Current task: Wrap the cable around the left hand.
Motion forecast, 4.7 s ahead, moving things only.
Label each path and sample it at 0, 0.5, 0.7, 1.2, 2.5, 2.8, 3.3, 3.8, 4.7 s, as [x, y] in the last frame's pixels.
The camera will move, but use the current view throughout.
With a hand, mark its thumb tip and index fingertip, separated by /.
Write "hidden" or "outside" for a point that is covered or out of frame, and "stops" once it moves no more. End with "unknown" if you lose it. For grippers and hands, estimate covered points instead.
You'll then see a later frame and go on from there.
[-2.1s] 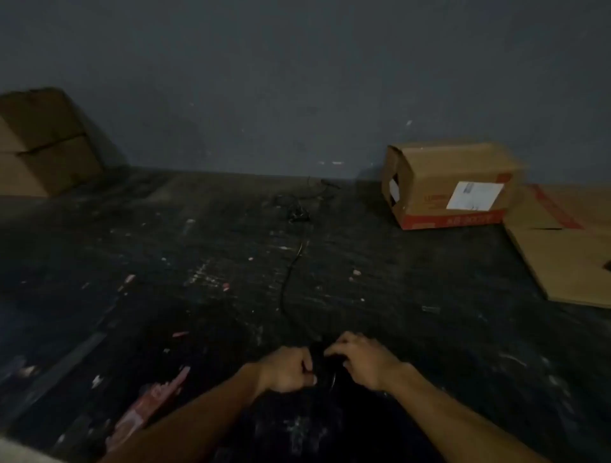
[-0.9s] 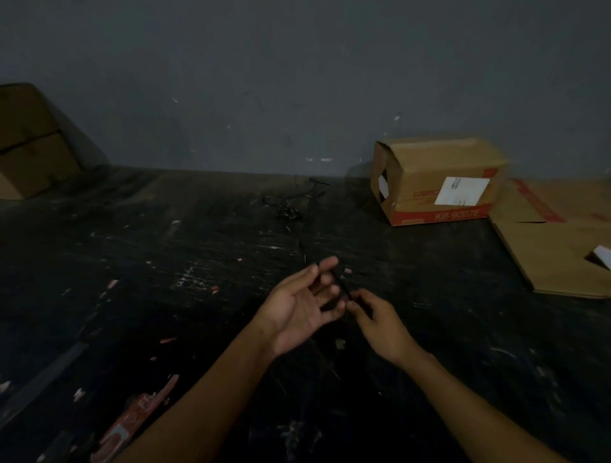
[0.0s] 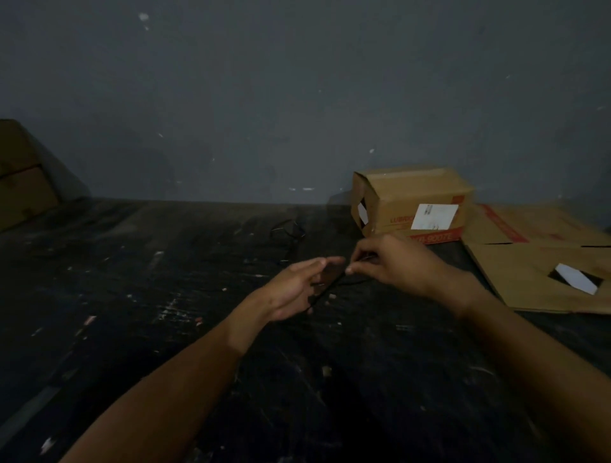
black cable: [329, 285] [348, 279] [349, 276] [341, 256] [345, 265] [336, 272] [327, 228] [307, 243] [334, 264]
left hand: [326, 261]/[342, 260] [359, 264]/[384, 271] [362, 255]/[392, 259] [350, 220]/[374, 207] [348, 256]/[371, 253] [354, 243]/[386, 237] [330, 187]/[356, 172] [302, 201]/[317, 191] [345, 236]/[380, 234]
right hand: [348, 270]/[348, 269] [370, 230]/[370, 231] [380, 233]/[372, 236] [342, 289]/[328, 295] [359, 228]/[366, 223] [370, 226]/[364, 233] [333, 296]/[325, 303] [327, 273]/[327, 279] [372, 205]/[367, 211]

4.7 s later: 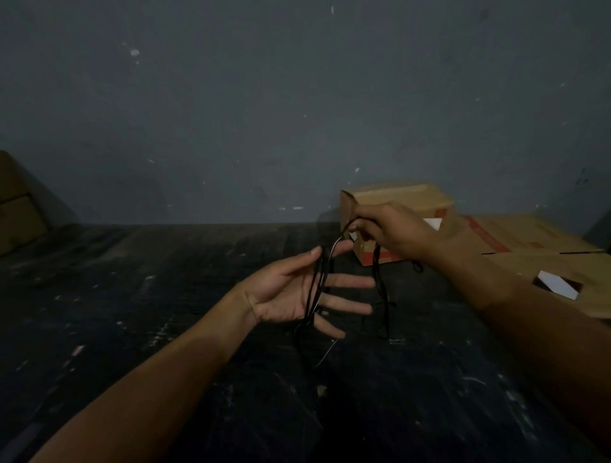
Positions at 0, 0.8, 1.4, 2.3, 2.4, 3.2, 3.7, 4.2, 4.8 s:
black cable: [321, 282] [289, 224] [310, 291] [278, 241] [264, 223] [315, 221] [271, 172] [292, 168] [287, 144]
left hand: [329, 254]/[361, 251] [277, 191]/[294, 177] [313, 279]/[323, 283] [280, 212]/[286, 216] [254, 194]/[260, 198] [317, 192]/[328, 201] [262, 141]/[275, 148] [289, 134]/[302, 147] [279, 113]/[296, 122]
right hand: [354, 223]/[351, 229] [314, 315]/[302, 312] [352, 255]/[344, 256] [385, 265]/[372, 241] [389, 264]/[374, 268] [337, 248]/[326, 230] [356, 297]/[358, 309] [346, 329]/[363, 279] [341, 313]/[333, 310]

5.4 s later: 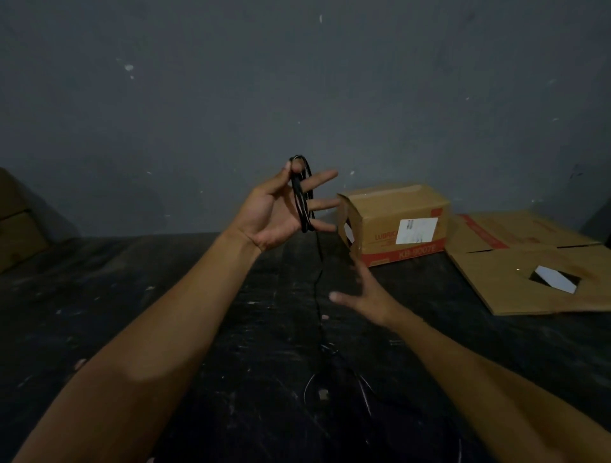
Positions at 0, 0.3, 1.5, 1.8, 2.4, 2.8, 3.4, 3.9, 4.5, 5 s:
black cable: [302, 197] [300, 191] [327, 281] [331, 277] [314, 247] [309, 280] [320, 315] [330, 291] [301, 260] [305, 285]
left hand: [299, 168]/[311, 178] [298, 163]/[311, 171] [336, 265]/[356, 263] [339, 252]/[365, 246] [313, 220]/[333, 210] [314, 254]/[331, 249] [330, 295]/[349, 297] [334, 264]/[366, 260] [296, 233]/[318, 221] [305, 261]/[323, 255]
right hand: [330, 295]/[350, 252] [315, 245]/[304, 246] [342, 232]/[342, 231] [362, 253]/[351, 259] [310, 305]/[311, 331] [331, 308]/[339, 315] [352, 230]/[354, 233] [360, 263]/[352, 274] [308, 315]/[303, 327] [308, 286]/[316, 295]

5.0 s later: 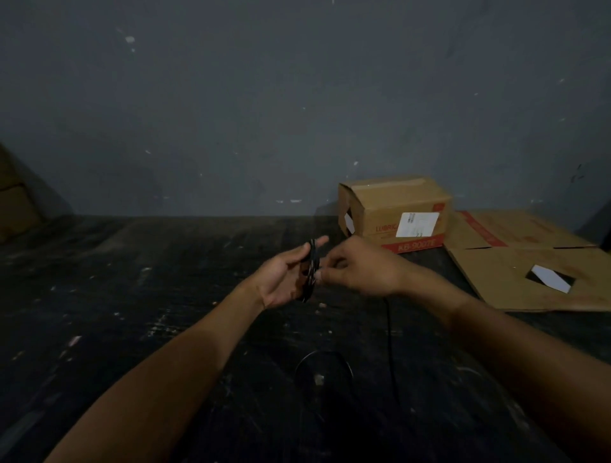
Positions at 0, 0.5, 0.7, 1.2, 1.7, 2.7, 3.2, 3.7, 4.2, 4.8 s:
black cable: [310, 271] [327, 288] [329, 283] [324, 244] [309, 254] [318, 263] [301, 228] [296, 258] [316, 290] [318, 281]
left hand: [311, 247]/[328, 243] [335, 266]/[355, 262] [338, 258]/[360, 254] [325, 217]/[350, 207] [307, 227]/[326, 220] [325, 236]/[357, 234] [299, 200]/[323, 190] [297, 233]/[314, 227] [324, 269]/[343, 271] [333, 254]/[357, 268]
right hand: [315, 271]/[322, 281] [339, 238]/[342, 235] [351, 239]/[348, 247] [319, 296]/[315, 315] [312, 282]/[312, 299] [353, 245]/[345, 252] [313, 307]/[312, 323] [314, 284]/[317, 295] [341, 246]/[342, 248] [365, 245]/[345, 244]

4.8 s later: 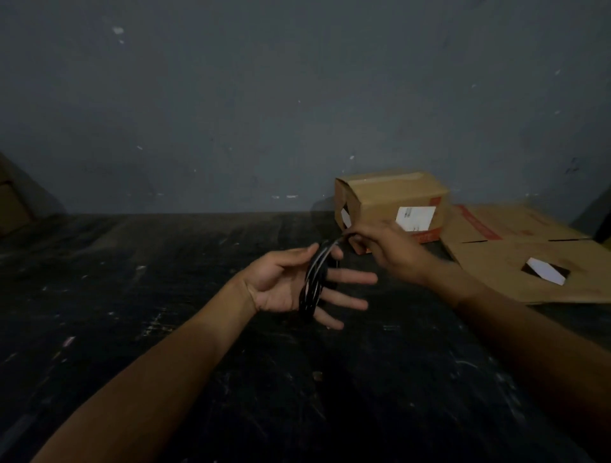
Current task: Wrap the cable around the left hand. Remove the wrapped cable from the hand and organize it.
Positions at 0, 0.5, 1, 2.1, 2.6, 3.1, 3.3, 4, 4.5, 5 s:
black cable: [316, 279] [302, 234] [300, 226] [335, 261] [358, 279] [363, 328] [368, 359] [364, 409] [366, 388] [351, 385]
left hand: [332, 252]/[356, 265] [304, 205]/[334, 196] [288, 201]/[309, 187] [330, 236]/[350, 234] [348, 307]/[347, 284] [363, 335]/[363, 328] [370, 355]/[376, 353] [359, 381]/[363, 379] [358, 360]/[361, 359] [350, 351]/[354, 354]
right hand: [363, 241]/[343, 240] [330, 264]/[314, 254] [318, 269]/[321, 263] [332, 290]/[329, 289] [354, 294]/[356, 289] [362, 328]/[365, 338] [380, 354]/[378, 369] [443, 459]/[453, 456] [367, 364]/[360, 348] [361, 353]/[357, 352]

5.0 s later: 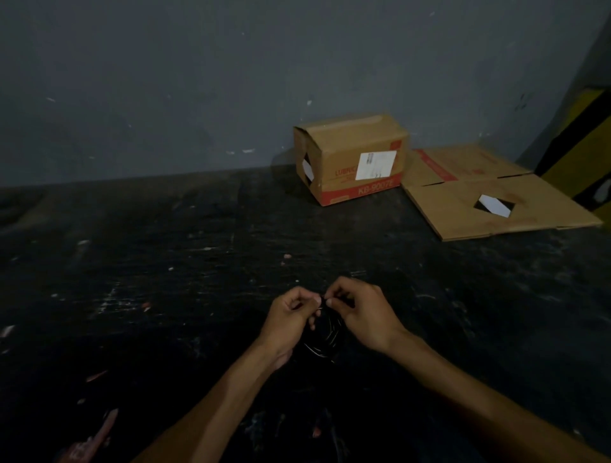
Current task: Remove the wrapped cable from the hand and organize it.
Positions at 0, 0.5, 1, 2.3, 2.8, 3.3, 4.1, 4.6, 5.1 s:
black cable: [321, 330] [310, 301] [312, 295] [325, 299] [329, 302] [311, 307] [315, 334] [320, 337] [338, 296]
left hand: [318, 299]/[322, 302] [301, 275]/[305, 275] [305, 269]/[307, 266] [318, 283]/[316, 278] [323, 284]/[320, 282] [311, 291]/[309, 288] [323, 311]/[322, 314] [330, 314]/[319, 301] [327, 304]/[331, 301]
right hand: [329, 300]/[325, 299] [326, 280]/[327, 288] [330, 291]/[329, 285] [321, 296]/[313, 294] [323, 295]/[319, 292] [321, 300]/[321, 293] [326, 306]/[323, 302] [333, 309]/[329, 303] [367, 284]/[365, 277]

